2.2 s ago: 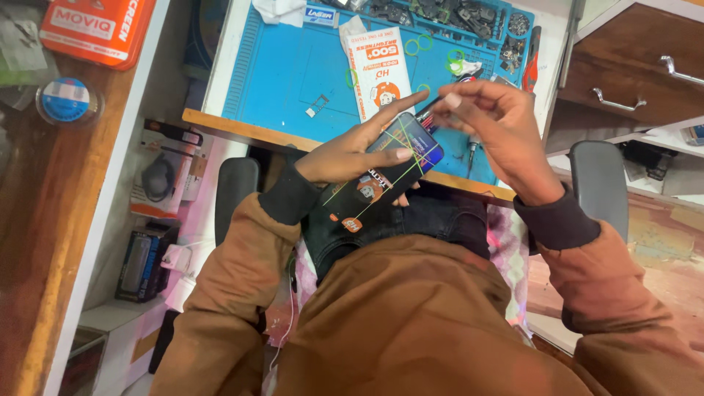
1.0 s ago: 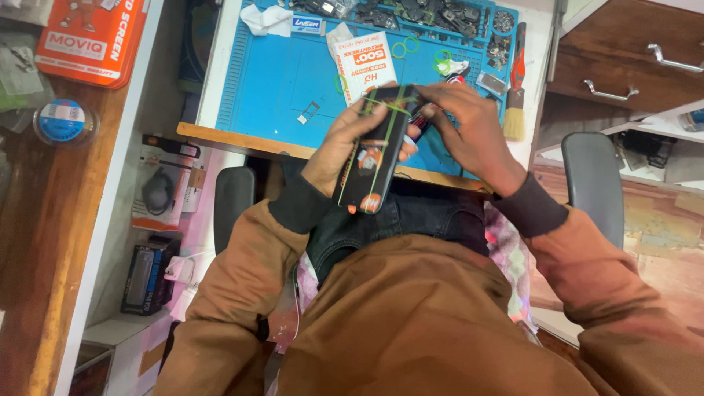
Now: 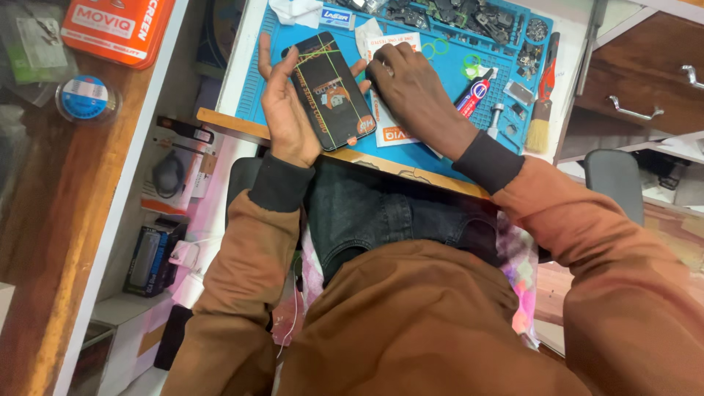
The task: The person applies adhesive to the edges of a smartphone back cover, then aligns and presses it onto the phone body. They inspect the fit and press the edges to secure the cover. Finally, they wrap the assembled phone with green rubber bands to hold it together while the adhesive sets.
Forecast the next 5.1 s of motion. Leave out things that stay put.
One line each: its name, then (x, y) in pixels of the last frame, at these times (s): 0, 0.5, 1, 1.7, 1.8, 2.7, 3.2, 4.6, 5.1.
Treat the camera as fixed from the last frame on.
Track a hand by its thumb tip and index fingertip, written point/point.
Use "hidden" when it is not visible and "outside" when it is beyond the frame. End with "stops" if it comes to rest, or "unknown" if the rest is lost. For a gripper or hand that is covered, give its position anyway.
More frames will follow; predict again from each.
black smartphone with printed screen film: (329, 91) (342, 107) (351, 110) (382, 129) (366, 119) (423, 114) (431, 153) (285, 76) (281, 81)
small SIM card tray: (339, 112) (339, 112) (339, 112) (339, 112) (339, 112) (339, 112) (339, 112) (329, 114) (354, 93)
green rubber band: (383, 80) (386, 78) (393, 95) (426, 135) (454, 103) (485, 131) (462, 150) hidden hidden
left hand: (289, 55)/(271, 26) (313, 62)/(335, 39) (382, 99)/(377, 100) (398, 113)/(395, 107) (363, 100)/(371, 85) (411, 126)/(347, 51) (427, 157)/(446, 113) (249, 51)/(269, 33) (257, 54)/(284, 45)
right hand: (380, 85)/(374, 69) (379, 89)/(376, 78) (399, 91)/(392, 99) (414, 156)/(401, 78) (431, 138)/(430, 61) (467, 142)/(472, 107) (459, 165)/(446, 146) (352, 105)/(345, 91) (339, 111)/(328, 85)

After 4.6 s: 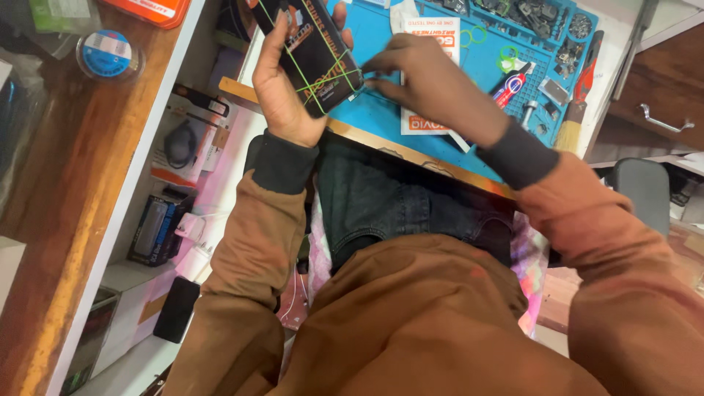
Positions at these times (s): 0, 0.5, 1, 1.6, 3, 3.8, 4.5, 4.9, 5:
black smartphone with printed screen film: (311, 49) (307, 54) (387, 106) (401, 136) (403, 138) (413, 126) (373, 70) (400, 97) (400, 101)
small SIM card tray: (356, 93) (390, 71) (441, 37) hidden hidden hidden hidden hidden hidden
green rubber band: hidden hidden (424, 92) hidden hidden hidden (443, 87) (444, 80) (443, 79)
left hand: (276, 19)/(300, 1) (284, 23)/(313, 16) (391, 115)/(409, 44) (414, 139)/(441, 87) (416, 136)/(445, 95) (413, 151)/(447, 86) (375, 74)/(367, 9) (413, 96)/(385, 22) (425, 104)/(427, 59)
right hand: (376, 87)/(370, 71) (360, 93)/(353, 64) (446, 40)/(456, 29) (460, 92)/(449, 78) (469, 117)/(436, 69) (461, 90)/(438, 76) (454, 104)/(452, 86) (454, 85)/(455, 75) (452, 88)/(451, 82)

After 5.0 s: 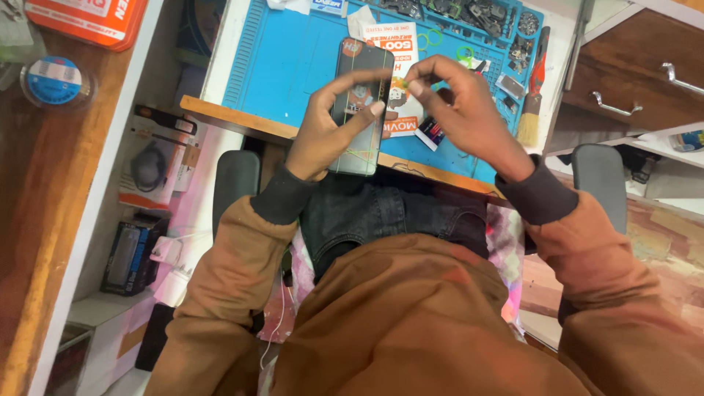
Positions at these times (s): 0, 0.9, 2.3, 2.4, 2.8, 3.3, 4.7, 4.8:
black smartphone with printed screen film: (360, 107) (376, 118) (425, 219) (420, 219) (435, 215) (454, 222) (429, 225) (428, 224)
green rubber band: (400, 82) (435, 127) (558, 222) (554, 220) (583, 241) (460, 210) (448, 187) (448, 185)
left hand: (383, 108)/(382, 64) (386, 127)/(388, 83) (423, 187)/(443, 151) (416, 191)/(429, 150) (433, 211)/(417, 153) (423, 247)/(454, 201) (424, 194)/(450, 169) (422, 190)/(454, 174)
right hand: (411, 90)/(409, 85) (444, 133)/(417, 128) outside/(694, 295) (692, 288)/(701, 260) (602, 243)/(645, 119) (464, 242)/(445, 180) (503, 160)/(500, 139) (508, 161)/(505, 143)

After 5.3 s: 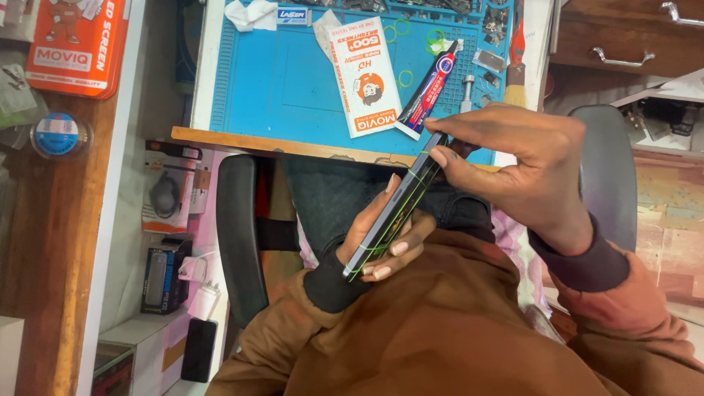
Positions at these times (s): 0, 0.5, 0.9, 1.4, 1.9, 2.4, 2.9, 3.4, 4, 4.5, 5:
black smartphone with printed screen film: (396, 207) (395, 206) (385, 201) (394, 214) (394, 211) (390, 209) (393, 210) (379, 216) (353, 194) (355, 184) (318, 130)
green rubber band: (418, 174) (417, 168) (403, 168) (410, 175) (402, 168) (398, 165) (398, 169) (382, 170) (343, 158) (343, 149) (306, 93)
green rubber band: hidden hidden hidden hidden hidden hidden hidden hidden hidden (412, 49) (387, 72)
left hand: (388, 179)/(421, 191) (377, 155)/(413, 254) (351, 153)/(415, 229) (381, 178)/(428, 222) (393, 178)/(413, 154) (396, 182)/(403, 149) (406, 190)/(404, 149) (371, 184)/(388, 156) (333, 177)/(348, 146) (336, 174)/(340, 136) (321, 117)/(263, 71)
right hand: (438, 150)/(436, 118) (430, 140)/(426, 120) (429, 169)/(422, 127) (418, 171)/(418, 126) (421, 151)/(414, 122) (415, 175)/(406, 122) (423, 158)/(414, 126) (402, 154)/(389, 135) (388, 136)/(385, 108) (403, 59)/(395, 43) (388, 85)/(390, 75)

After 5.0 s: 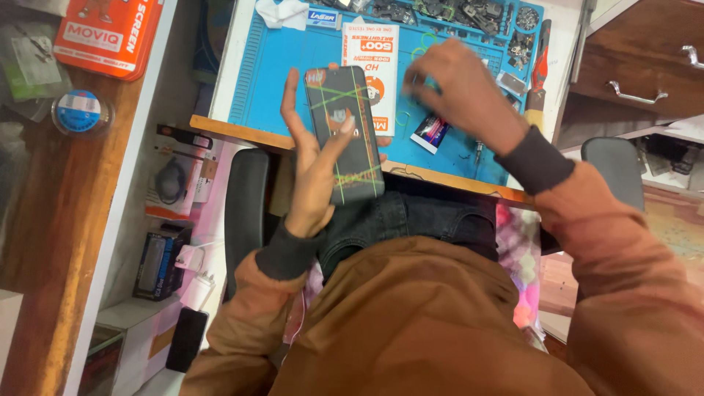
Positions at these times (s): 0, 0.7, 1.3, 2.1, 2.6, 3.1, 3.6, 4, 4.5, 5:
black smartphone with printed screen film: (344, 134) (368, 119) (362, 116) (373, 131) (350, 112) (351, 114) (353, 109) (339, 104) (383, 127) (388, 128)
green rubber band: (337, 97) (365, 82) (359, 80) (381, 93) (346, 78) (350, 80) (352, 73) (333, 70) (387, 94) (391, 95)
green rubber band: (412, 84) (394, 112) (425, 111) hidden hidden hidden hidden hidden hidden hidden
green rubber band: (463, 60) (463, 60) (463, 60) (463, 60) (463, 57) (461, 59) (377, 112) (438, 123) (486, 67) (465, 83)
left hand: (351, 122)/(296, 69) (392, 120)/(389, 110) (378, 127)/(375, 132) (388, 135)/(360, 57) (367, 117)/(317, 52) (373, 121)/(319, 49) (385, 118)/(377, 114) (362, 121)/(350, 129) (362, 125)/(348, 57) (380, 151)/(356, 58)
right hand: (411, 96)/(415, 87) (409, 109)/(406, 109) (519, 134)/(498, 107) (442, 95)/(432, 86) (473, 58)/(467, 50) (476, 50)/(471, 52) (398, 112)/(393, 107) (499, 97)/(471, 136) (466, 115)/(471, 12) (461, 131)/(444, 36)

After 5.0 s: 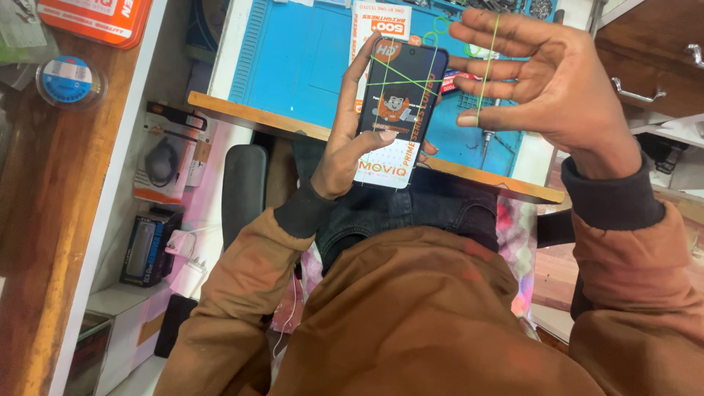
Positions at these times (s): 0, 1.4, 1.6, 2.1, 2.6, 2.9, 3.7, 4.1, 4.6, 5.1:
black smartphone with printed screen film: (400, 113) (391, 103) (387, 98) (396, 110) (412, 121) (425, 163) (446, 159) (439, 145) (425, 140) (478, 202)
green rubber band: (406, 78) (395, 67) (392, 61) (405, 75) (421, 85) (441, 146) (468, 153) (461, 110) (436, 94) hidden
green rubber band: (487, 69) (465, 87) (449, 101) (472, 87) (481, 90) (445, 158) (452, 171) (497, 195) (554, 173) (503, 194)
left hand: (391, 138)/(371, 36) (379, 99)/(357, 25) (353, 91)/(352, 26) (366, 97)/(374, 30) (405, 128)/(398, 56) (421, 181)/(423, 98) (427, 184)/(441, 135) (412, 157)/(414, 131) (405, 151)/(411, 131) (429, 229)/(460, 181)
right hand: (477, 120)/(467, 16) (457, 130)/(448, 36) (438, 145)/(435, 55) (460, 138)/(454, 29) (465, 141)/(450, 35) (450, 189)/(416, 133) (465, 210)/(442, 140) (525, 219)/(474, 231) (640, 165)/(699, 110) (455, 228)/(453, 132)

